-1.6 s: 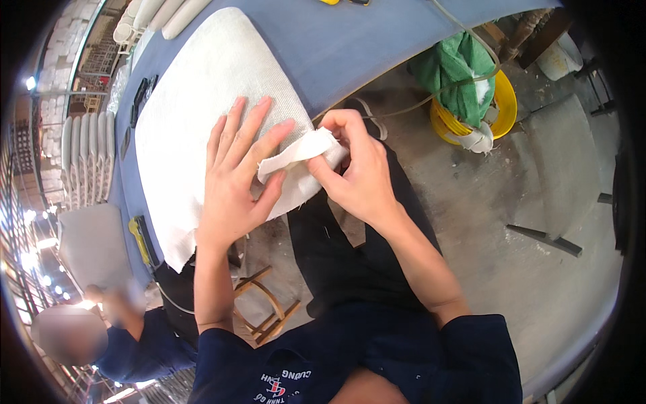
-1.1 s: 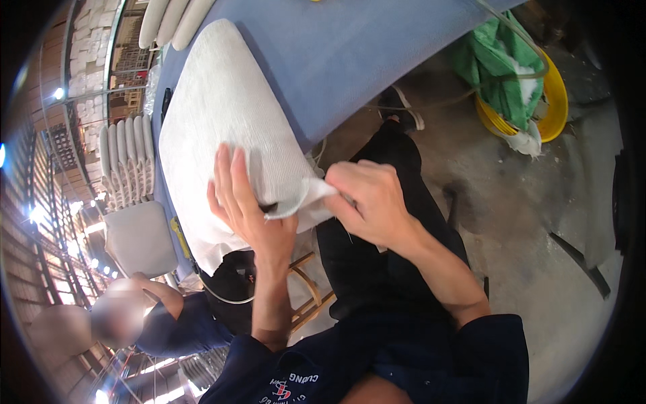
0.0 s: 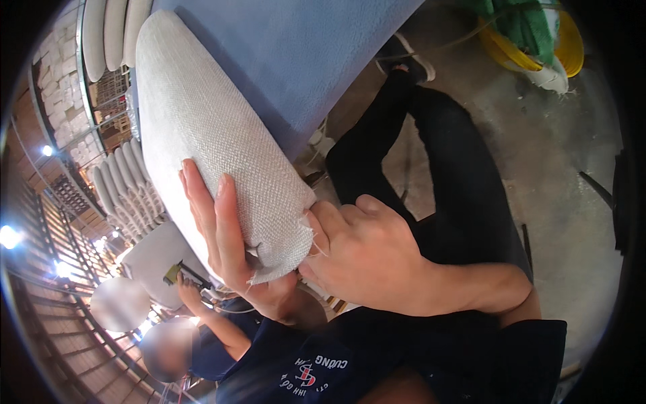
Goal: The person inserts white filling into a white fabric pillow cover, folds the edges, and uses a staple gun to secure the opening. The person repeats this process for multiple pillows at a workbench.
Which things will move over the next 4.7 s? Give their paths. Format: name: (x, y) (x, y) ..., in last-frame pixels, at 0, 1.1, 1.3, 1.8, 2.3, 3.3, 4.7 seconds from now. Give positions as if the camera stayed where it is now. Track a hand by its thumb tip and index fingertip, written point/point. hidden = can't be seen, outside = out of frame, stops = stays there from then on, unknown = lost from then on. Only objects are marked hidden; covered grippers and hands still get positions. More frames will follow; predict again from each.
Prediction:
white fabric-covered seat cushion: (207, 141) (162, 184) (166, 178) (181, 189) (184, 218) (181, 196) (173, 203)
yellow and black pneumatic staple gun: hidden hidden hidden hidden (388, 271) (382, 253) hidden
left hand: (297, 227)/(224, 173) (312, 207)/(299, 174) (325, 198)/(309, 165) (318, 191)/(302, 157) (282, 196)/(287, 164) (285, 201)/(303, 166) (226, 152)/(238, 84)
right hand: (311, 243)/(318, 230) (300, 192)/(314, 172) unknown

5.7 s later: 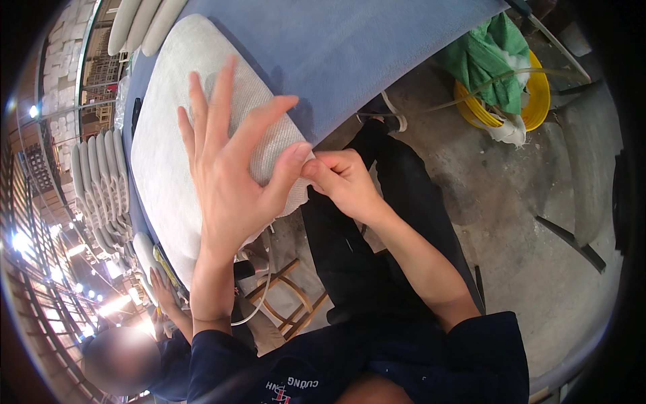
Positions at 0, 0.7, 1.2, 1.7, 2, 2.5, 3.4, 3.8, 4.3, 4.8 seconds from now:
white fabric-covered seat cushion: (197, 141) (201, 144) (177, 162) (181, 176) (185, 177) (184, 169) (183, 180) (191, 176) (197, 163) (193, 158)
yellow and black pneumatic staple gun: outside outside outside (500, 30) (357, 243) (357, 218) (422, 163) outside outside outside
left hand: (282, 150)/(285, 105) (303, 158)/(302, 122) (298, 154)/(297, 126) (307, 142)/(301, 112) (300, 143)/(303, 113) (283, 146)/(297, 119) (298, 137)/(297, 111) (315, 125)/(313, 104) (255, 85)/(262, 54) (273, 59)/(282, 37)
right hand: (300, 168)/(305, 190) (302, 160)/(300, 179) outside (435, 22)/outside (325, 263)/(359, 206) (337, 226)/(343, 201) (374, 198)/(400, 161) outside (337, 190)/(323, 187) (294, 167)/(313, 211)

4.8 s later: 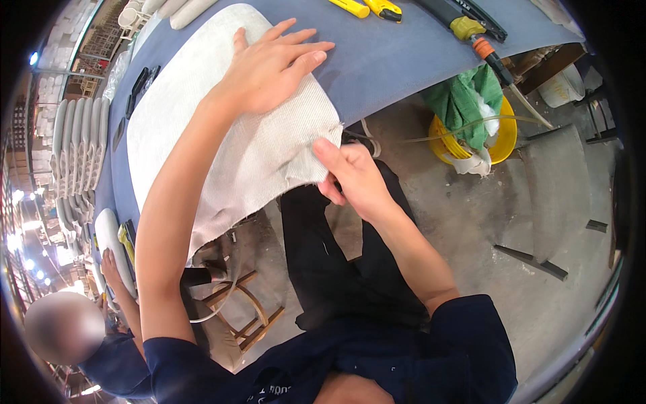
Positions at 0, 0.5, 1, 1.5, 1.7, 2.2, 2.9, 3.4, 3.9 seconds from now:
white fabric-covered seat cushion: (222, 116) (235, 106) (224, 119) (235, 116) (238, 114) (229, 100) (238, 89) (222, 95) (201, 133)
yellow and black pneumatic staple gun: (452, 14) (452, 14) (452, 14) (452, 14) (452, 14) (452, 14) (452, 14) (452, 14) outside
left hand: (318, 57)/(322, 44) (317, 62)/(321, 47) (339, 135)/(352, 95) (331, 120)/(319, 48) (353, 135)/(331, 51) (324, 148)/(340, 63) (307, 155)/(313, 70) (314, 148)/(314, 96) (324, 125)/(322, 81)
right hand: (319, 141)/(321, 187) (326, 165)/(346, 186) (329, 162)/(342, 175) (327, 160)/(350, 175) (328, 162)/(350, 175) (326, 163)/(337, 174) (322, 168)/(339, 174) (381, 113)/(386, 102) outside

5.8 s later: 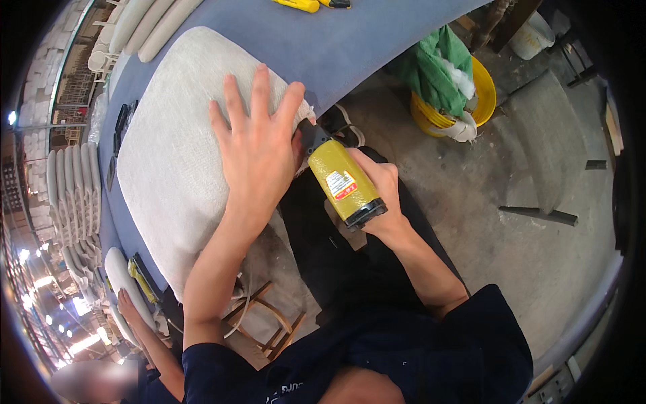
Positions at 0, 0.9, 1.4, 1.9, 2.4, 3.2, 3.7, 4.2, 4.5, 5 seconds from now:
white fabric-covered seat cushion: (192, 141) (183, 172) (186, 183) (190, 175) (188, 176) (189, 175) (190, 175) (194, 181) (184, 179) (178, 174)
yellow and black pneumatic staple gun: (341, 180) outside outside stops
yellow-handled screwdriver: (293, 3) (293, 3) outside (308, 156) (171, 199) (210, 19) (205, 9) (181, 62) (184, 58) (253, 78)
left hand: (292, 125)/(298, 88) (249, 169)/(217, 128) (265, 154)/(209, 128) (277, 150)/(214, 126) (278, 154)/(217, 129) (269, 151)/(218, 128) (269, 152)/(219, 129) (277, 161)/(221, 127) (281, 182)/(227, 138) (221, 233)/(179, 202)
right hand: (331, 186)/(336, 160) (336, 2)/outside unknown

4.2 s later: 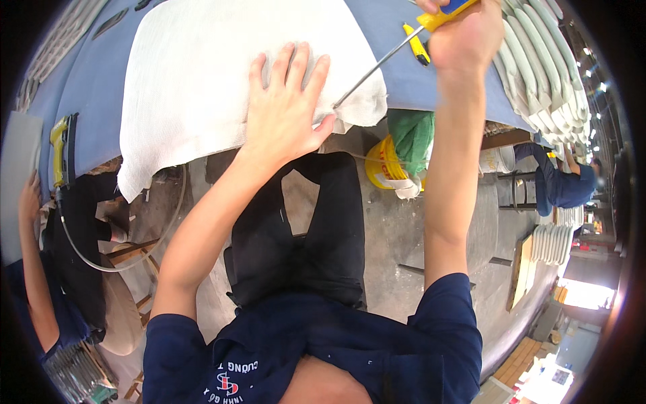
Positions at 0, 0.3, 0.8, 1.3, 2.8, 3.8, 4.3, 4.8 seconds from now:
white fabric-covered seat cushion: (247, 73) (247, 61) (247, 53) (237, 68) (242, 86) (244, 79) (248, 75) (241, 62)
yellow-handled screwdriver: (420, 28) (412, 24) (379, 57) (544, 191) (344, 185) (362, 132) (265, 36) outside
left hand: (326, 113)/(327, 58) (319, 129)/(330, 68) (220, 138)/(223, 77) (244, 122)/(234, 72) (262, 127)/(240, 80) (244, 126)/(248, 80) (244, 128)/(248, 82) (241, 124)/(246, 81)
right hand: outside outside outside/(335, 16) (613, 218)/(597, 217) (492, 285)/(447, 247) (558, 157)/(466, 153) unknown

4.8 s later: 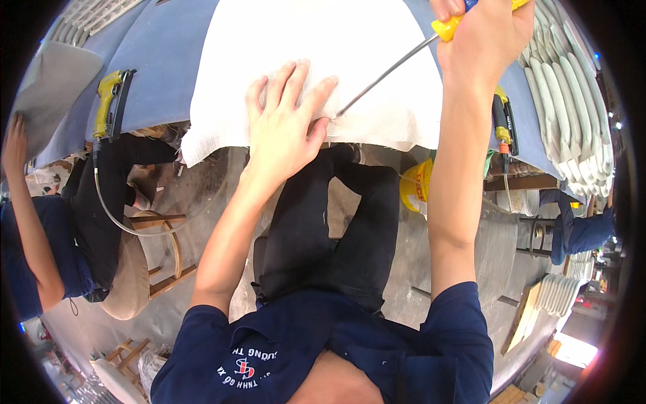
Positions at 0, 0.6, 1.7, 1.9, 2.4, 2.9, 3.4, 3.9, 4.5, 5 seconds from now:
white fabric-covered seat cushion: (315, 61) (316, 61) (290, 61) (313, 53) (322, 63) (322, 63) (322, 63) (322, 63) (313, 85) (312, 85)
yellow-handled screwdriver: (436, 35) (437, 36) (387, 12) (414, 96) (554, 202) (493, 59) (493, 59) hidden hidden hidden
left hand: (319, 119)/(335, 81) (321, 121)/(335, 82) (333, 128)/(339, 82) (323, 134)/(328, 88) (279, 244)/(323, 194) unknown

